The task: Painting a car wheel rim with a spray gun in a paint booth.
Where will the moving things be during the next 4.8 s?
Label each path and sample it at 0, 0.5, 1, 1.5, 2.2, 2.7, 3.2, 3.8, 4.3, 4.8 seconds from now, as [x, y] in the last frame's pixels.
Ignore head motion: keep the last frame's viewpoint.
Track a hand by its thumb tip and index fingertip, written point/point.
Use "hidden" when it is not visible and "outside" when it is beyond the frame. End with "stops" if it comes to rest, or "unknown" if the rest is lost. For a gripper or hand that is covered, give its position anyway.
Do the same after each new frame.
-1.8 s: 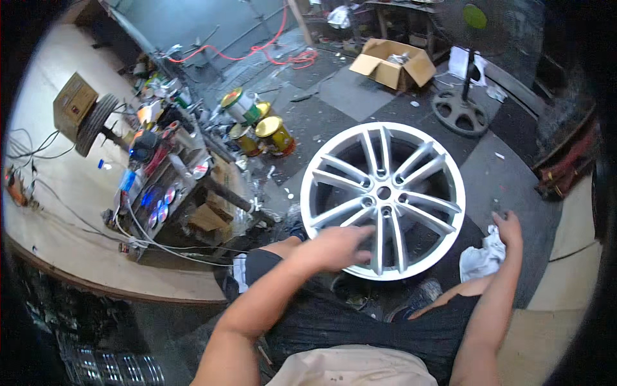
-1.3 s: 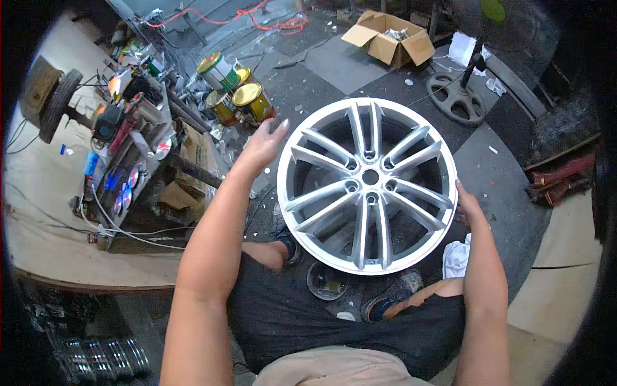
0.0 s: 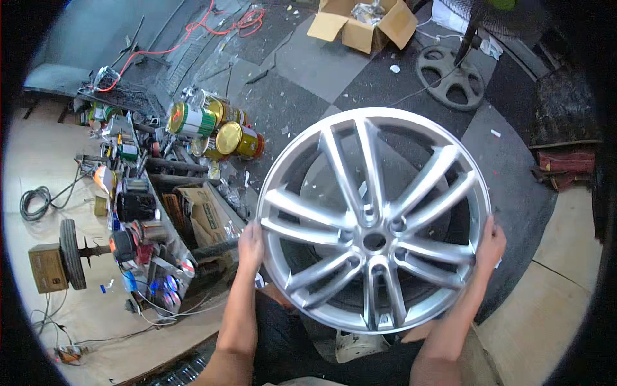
silver car wheel rim: [374, 230] [373, 310] outside hidden hidden outside outside outside outside outside
left hand: [256, 222]/[259, 221] [208, 302]/[224, 299] [199, 288]/[222, 283] [107, 185]/[136, 179] [119, 100]/[142, 100] [136, 67]/[151, 69] [130, 44]/[142, 46] [133, 41]/[142, 43] [136, 18]/[143, 20] [143, 5]/[145, 8]
right hand: [491, 217]/[489, 227] [566, 291]/[554, 312] unknown

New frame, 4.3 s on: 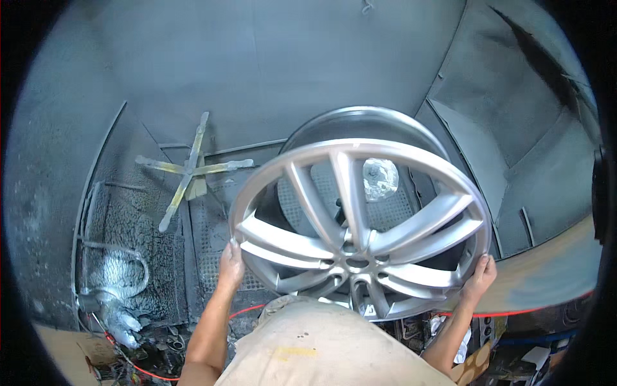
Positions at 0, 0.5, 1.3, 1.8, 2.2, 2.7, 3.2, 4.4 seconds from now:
silver car wheel rim: [359, 232] [380, 159] [369, 192] [363, 191] stops
spray gun with red handle and open cup: [97, 323] [97, 323] [97, 323] [97, 323] [99, 330] [101, 304] [212, 311] outside
red air hose: [246, 311] [246, 311] [246, 311] [246, 311] [233, 323] [312, 375] outside outside
left hand: [233, 238]/[241, 237] [273, 150]/[269, 157] [277, 199]/[276, 205] [159, 331]/[160, 331] [120, 358]/[127, 354] [112, 344]/[117, 343] [195, 347]/[198, 351] outside
right hand: [484, 255]/[478, 270] [449, 178]/[451, 192] [480, 205]/[475, 202] [367, 246]/[365, 247] [346, 293]/[348, 298] [308, 320]/[316, 318] [242, 349]/[252, 334] outside

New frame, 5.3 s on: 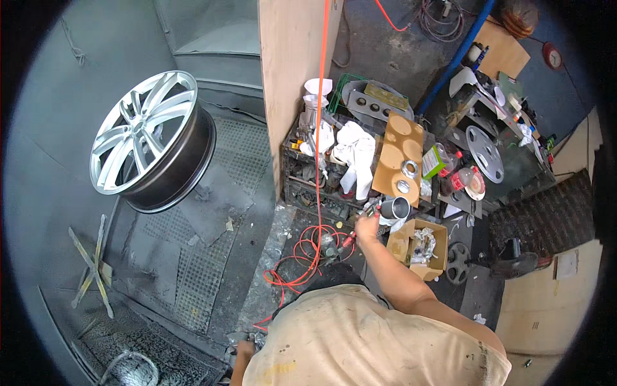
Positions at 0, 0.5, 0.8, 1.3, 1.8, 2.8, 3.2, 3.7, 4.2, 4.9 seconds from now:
spray gun with red handle and open cup: [379, 209] [388, 141] [383, 135] [372, 142] [376, 132] hidden hidden hidden hidden hidden
silver spray gun with paper strainer: [311, 116] [311, 116] [311, 116] [311, 116] [311, 116] [332, 124] [371, 138] [309, 162] [187, 189] [174, 306]
red air hose: [304, 259] [313, 240] [313, 238] [311, 240] [309, 254] [308, 264] [300, 268] [301, 261] [285, 267] [270, 254]
left hand: [252, 333]/[249, 331] [283, 308]/[277, 307] [292, 318]/[286, 315] [303, 332]/[296, 330] [328, 345]/[322, 340] [321, 324]/[311, 323] [310, 292]/[303, 289] [357, 252]/[353, 246] [298, 251]/[293, 240] [280, 286]/[285, 276]
right hand: [361, 213]/[364, 208] [370, 148]/[372, 149] [365, 144]/[365, 144] [361, 150]/[364, 151] [342, 142]/[346, 140] [318, 137]/[317, 132] [353, 152]/[354, 140] [283, 173]/[278, 162] [191, 214]/[184, 204] [208, 319]/[198, 317]

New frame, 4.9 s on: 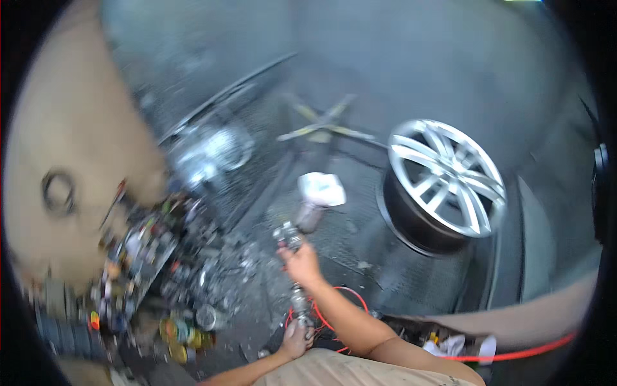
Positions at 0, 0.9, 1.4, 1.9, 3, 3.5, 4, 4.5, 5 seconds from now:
silver spray gun with paper strainer: [299, 227] [245, 247] [252, 220] [246, 228] [186, 310] [185, 318] [200, 314] [254, 298] [321, 246]
red air hose: [333, 309] [257, 356] [283, 319] [258, 330] [209, 347] [243, 350] [272, 350] [305, 341] [334, 321]
left hand: [302, 318]/[310, 324] outside/[233, 384] [192, 369]/[203, 364] [139, 346]/[139, 344] [60, 316]/[65, 311] [140, 319]/[141, 317] [212, 326]/[216, 320] [254, 311]/[260, 306] [309, 266]/[317, 264]
right hand: [282, 248]/[285, 238] [245, 249]/[248, 244] [248, 231]/[253, 225] [252, 231]/[249, 217] [203, 318]/[209, 305] [198, 326]/[206, 313] [210, 330]/[219, 318] [247, 313]/[259, 303] [301, 270]/[313, 264]

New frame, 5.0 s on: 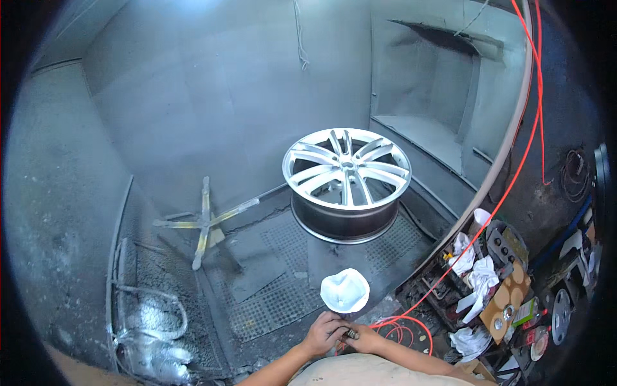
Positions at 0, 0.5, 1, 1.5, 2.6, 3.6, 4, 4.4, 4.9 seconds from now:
silver car wheel rim: [347, 179] [347, 179] [347, 179] [344, 174] [326, 161] [305, 149] [304, 159] [299, 158] [291, 145]
silver spray gun with paper strainer: [345, 312] [377, 259] [399, 217] [424, 181] [349, 134] [322, 133] [308, 131] [302, 134] [307, 136]
red air hose: [400, 329] [416, 270] [367, 217] [376, 213] hidden [303, 156] [299, 157] [296, 159] [292, 161]
left hand: [344, 330]/[346, 323] [362, 271]/[362, 260] [352, 231]/[353, 228] [344, 212]/[349, 197] [294, 201]/[295, 198] [355, 162]/[356, 160] [366, 169]/[366, 165] [362, 179]/[363, 173] [304, 208]/[304, 203]
right hand: [339, 339]/[337, 326] [365, 287]/[361, 269] [396, 234]/[386, 224] [403, 192]/[416, 191] [354, 135]/[347, 140] [324, 130]/[325, 142] [307, 127]/[311, 144] [300, 132]/[306, 149] [309, 142]/[305, 148]

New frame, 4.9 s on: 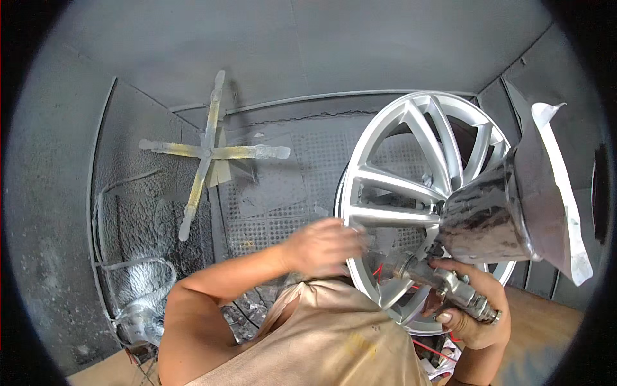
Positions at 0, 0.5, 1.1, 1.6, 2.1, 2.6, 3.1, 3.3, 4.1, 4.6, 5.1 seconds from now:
silver car wheel rim: [429, 207] [429, 207] [440, 218] [447, 220] [429, 219] [426, 220] stops
silver spray gun with paper strainer: [468, 246] [454, 236] [455, 218] [456, 225] [441, 215] [432, 219] [431, 219] [434, 218] [434, 220] stops
red air hose: [381, 274] [382, 272] [394, 268] [402, 268] [398, 267] [394, 268] [394, 268] [393, 269] stops
left hand: [347, 272]/[358, 255] [327, 179]/[333, 150] [330, 206]/[341, 185] [322, 216]/[329, 195] [344, 261]/[336, 228] [343, 262]/[337, 230] stops
right hand: [432, 318]/[435, 264] [426, 296]/[428, 248] [429, 274]/[430, 234] [430, 275]/[431, 236] [422, 260]/[419, 228] [413, 265]/[413, 230] [413, 266]/[410, 232] [414, 263]/[412, 231] [414, 264]/[413, 235] [413, 265]/[415, 232] [411, 269]/[411, 236]

